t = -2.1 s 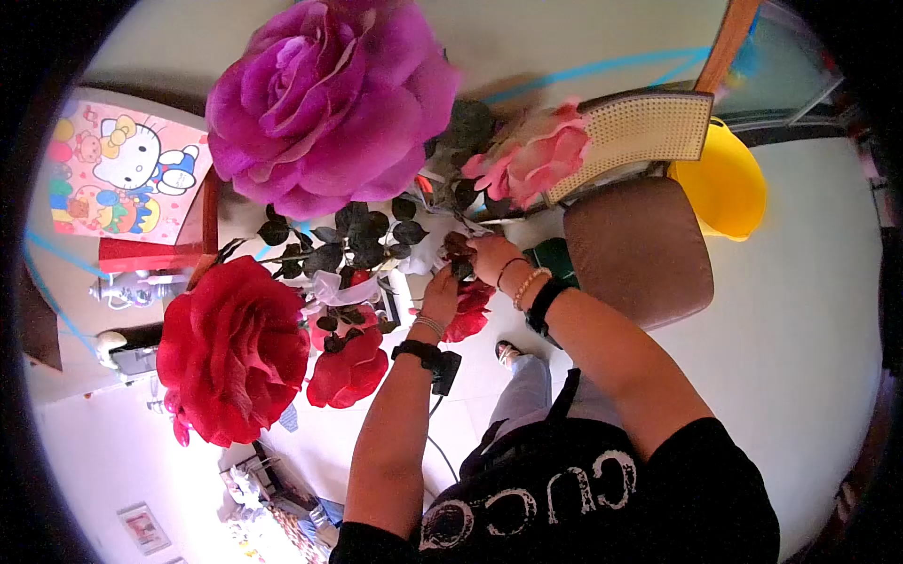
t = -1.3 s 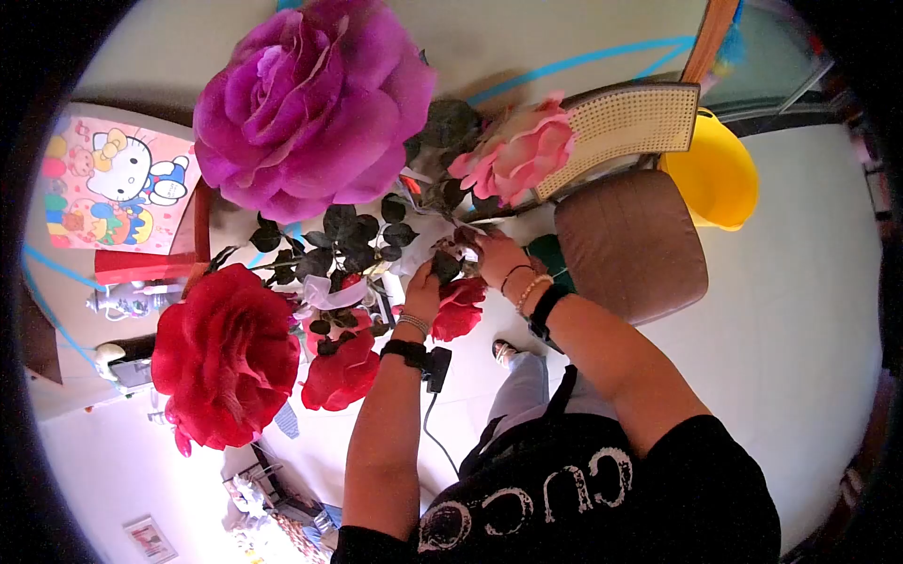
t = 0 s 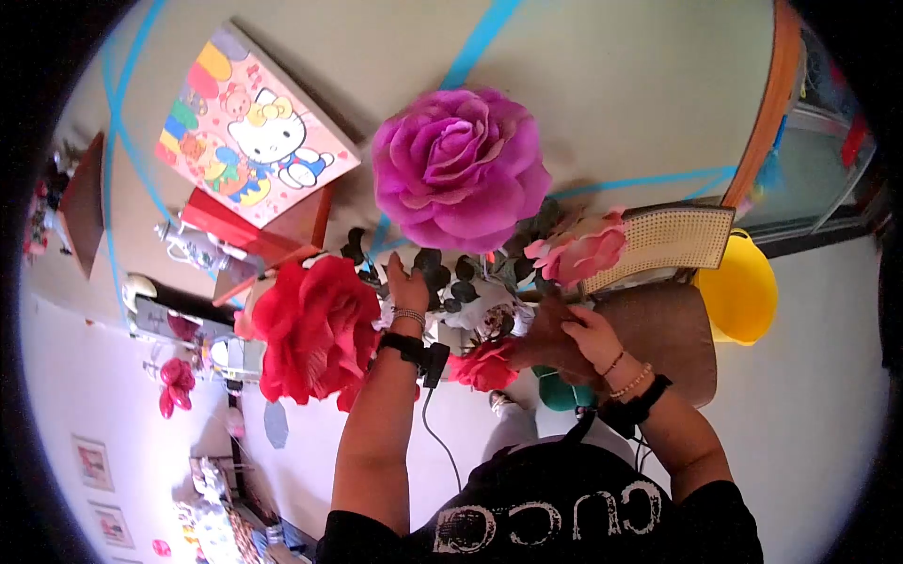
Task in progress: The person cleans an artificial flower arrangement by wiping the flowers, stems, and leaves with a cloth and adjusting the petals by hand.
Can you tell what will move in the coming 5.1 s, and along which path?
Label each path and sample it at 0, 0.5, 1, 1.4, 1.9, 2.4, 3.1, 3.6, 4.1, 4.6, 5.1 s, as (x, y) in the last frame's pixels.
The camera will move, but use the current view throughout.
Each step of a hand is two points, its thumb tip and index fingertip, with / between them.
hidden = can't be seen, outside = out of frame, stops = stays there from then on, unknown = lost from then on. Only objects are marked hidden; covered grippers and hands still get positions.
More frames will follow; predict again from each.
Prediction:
brown cloth: (550, 338) (457, 309) (429, 270) (431, 287) (472, 296) (425, 266) (430, 267) (425, 270) (420, 273) (436, 276) (464, 283)
left hand: (416, 268)/(397, 251) (416, 258)/(412, 257) (401, 256)/(417, 263) (415, 273)/(413, 264) (425, 269)/(427, 261) (428, 280)/(431, 278) (425, 278)/(430, 269) (424, 293)/(426, 278) (419, 292)/(418, 278) (421, 282)/(417, 273) (417, 274)/(420, 270)
right hand: (563, 324)/(558, 312) (452, 288)/(456, 279) (421, 281)/(424, 267) (434, 257)/(438, 255) (475, 260)/(477, 252) (428, 285)/(426, 256) (443, 278)/(442, 260) (465, 255)/(467, 246) (437, 281)/(433, 260) (436, 313)/(419, 280) (444, 304)/(430, 278)

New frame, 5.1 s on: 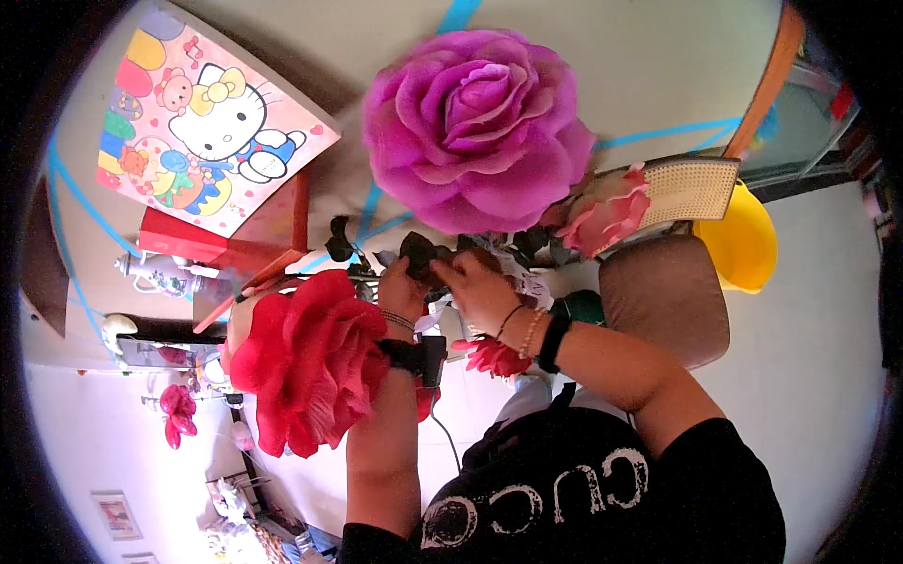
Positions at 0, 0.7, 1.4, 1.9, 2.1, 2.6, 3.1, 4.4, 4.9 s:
brown cloth: (480, 264) (502, 296) (461, 280) (449, 276) (471, 278) (460, 258) (430, 261) hidden hidden
left hand: (421, 259)/(421, 254) (480, 298)/(464, 275) (411, 283)/(422, 272) (416, 291)/(429, 275) (411, 297)/(419, 280) (410, 274)/(425, 263) (407, 285)/(422, 267) (504, 465)/(502, 459) (476, 488)/(478, 483)
right hand: (460, 292)/(440, 264) (507, 278)/(503, 264) (469, 289)/(459, 271) (442, 305)/(428, 289) (474, 297)/(466, 285) (472, 272)/(460, 256) (424, 286)/(414, 274) (596, 388)/(586, 376) (556, 389)/(558, 379)

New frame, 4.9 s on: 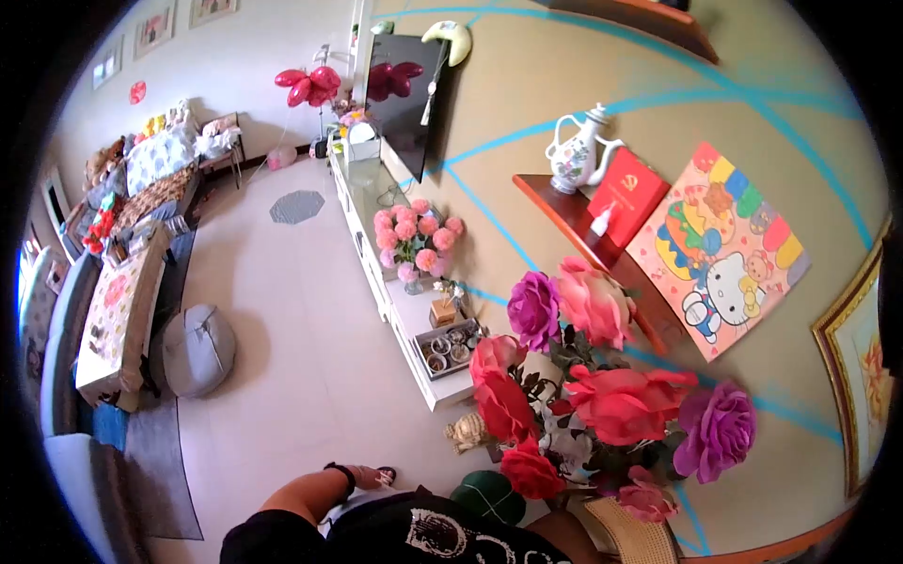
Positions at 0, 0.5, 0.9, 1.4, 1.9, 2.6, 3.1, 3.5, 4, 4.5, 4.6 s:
brown cloth: hidden hidden hidden hidden hidden hidden outside (451, 539) (451, 494) (442, 449) (443, 455)
left hand: (385, 483)/(380, 479) (360, 469)/(351, 469) (348, 467)/(340, 468) (343, 469)/(338, 470) (334, 462)/(332, 462) (333, 446)/(332, 446) (333, 433)/(334, 433) (335, 437)/(333, 435) (346, 421)/(347, 419) (437, 445)/(466, 431) (445, 453)/(460, 448)
right hand: (490, 517)/(492, 515) (482, 507)/(486, 507) (480, 508)/(483, 509) (482, 526)/(486, 526) (472, 545)/(474, 547) (456, 539)/(457, 537) (471, 557)/(480, 561) (436, 532)/(445, 534) (465, 483)/(480, 483) (448, 448)/(453, 438) (452, 452)/(457, 442)

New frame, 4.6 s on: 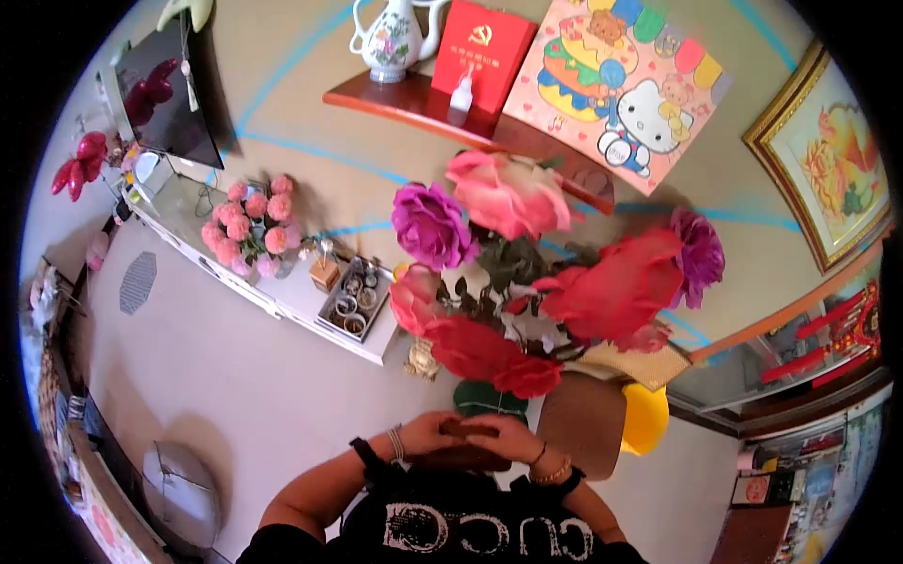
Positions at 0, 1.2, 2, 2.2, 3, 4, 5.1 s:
brown cloth: (461, 446) (417, 311) (441, 286) (441, 286) (437, 305) (440, 299) (448, 300)
left hand: (461, 441)/(466, 422) (415, 284)/(430, 282) (462, 312)/(479, 300) (462, 315)/(475, 301) (446, 296)/(444, 286) (446, 305)/(451, 297) (442, 296)/(448, 291)
right hand: (470, 440)/(463, 425) (474, 297)/(465, 295) (492, 317)/(486, 313) (487, 312)/(484, 307) (488, 297)/(486, 299) (491, 314)/(487, 310) (490, 311)/(488, 313)

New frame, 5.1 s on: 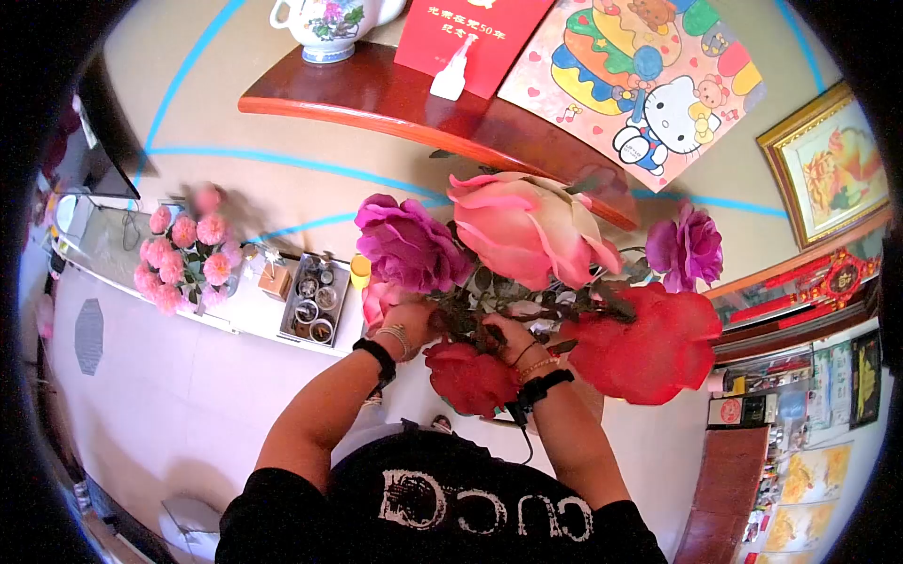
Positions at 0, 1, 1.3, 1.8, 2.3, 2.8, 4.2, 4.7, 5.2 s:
brown cloth: (440, 323) (437, 324) (426, 324) (498, 426) (590, 425) (550, 370) (506, 329) (496, 327) (527, 331)
left hand: (434, 320)/(437, 311) (425, 333)/(425, 320) (413, 338)/(413, 315) (491, 452)/(504, 422) (477, 335)/(477, 321) (490, 321)/(491, 307) (496, 299)/(497, 303) (494, 317)/(497, 311) (493, 308)/(505, 302)
right hand: (485, 322)/(483, 324) (480, 321)/(470, 313) (494, 319)/(484, 312) (541, 455)/(539, 374) (610, 409)/(603, 378) (557, 361)/(563, 330) (503, 339)/(511, 321) (492, 326)/(506, 327) (522, 327)/(540, 316)

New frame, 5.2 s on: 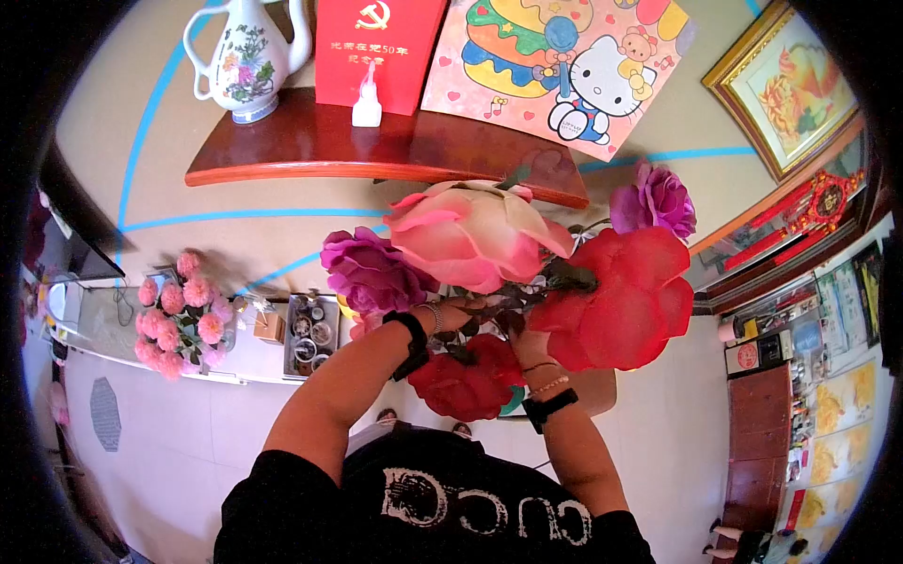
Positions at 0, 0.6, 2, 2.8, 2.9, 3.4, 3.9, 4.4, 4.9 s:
brown cloth: (511, 327) (502, 340) (502, 357) (503, 383) (503, 400) (539, 368) (532, 333) (562, 344) (524, 355)
left hand: (474, 311)/(485, 303) (472, 315)/(482, 306) (493, 310)/(523, 326) (492, 310)/(530, 329) (486, 305)/(521, 318) (530, 302)/(536, 297) (520, 297)/(537, 292) (506, 292)/(528, 287) (509, 293)/(530, 295)
right hand: (506, 325)/(521, 310) (504, 338)/(515, 318) (509, 378)/(508, 360) (512, 395)/(509, 366) (512, 414)/(501, 390) (535, 371)/(552, 339) (531, 338)/(551, 315) (563, 344)/(576, 324) (520, 370)/(514, 347)

